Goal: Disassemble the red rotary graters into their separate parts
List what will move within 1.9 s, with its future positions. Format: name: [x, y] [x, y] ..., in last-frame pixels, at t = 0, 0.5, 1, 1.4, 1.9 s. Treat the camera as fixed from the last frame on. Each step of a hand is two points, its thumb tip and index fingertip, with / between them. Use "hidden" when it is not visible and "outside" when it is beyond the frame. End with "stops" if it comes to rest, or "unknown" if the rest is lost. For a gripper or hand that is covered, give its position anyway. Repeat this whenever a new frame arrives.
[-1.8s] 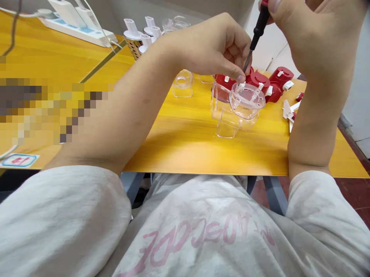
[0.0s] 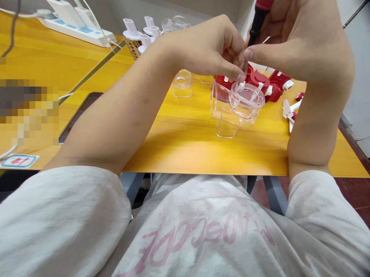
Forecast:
left hand: [240, 81]/[237, 78] [256, 86]/[238, 77] [240, 82]/[237, 81] [234, 88]/[235, 87] [233, 88]/[235, 88]

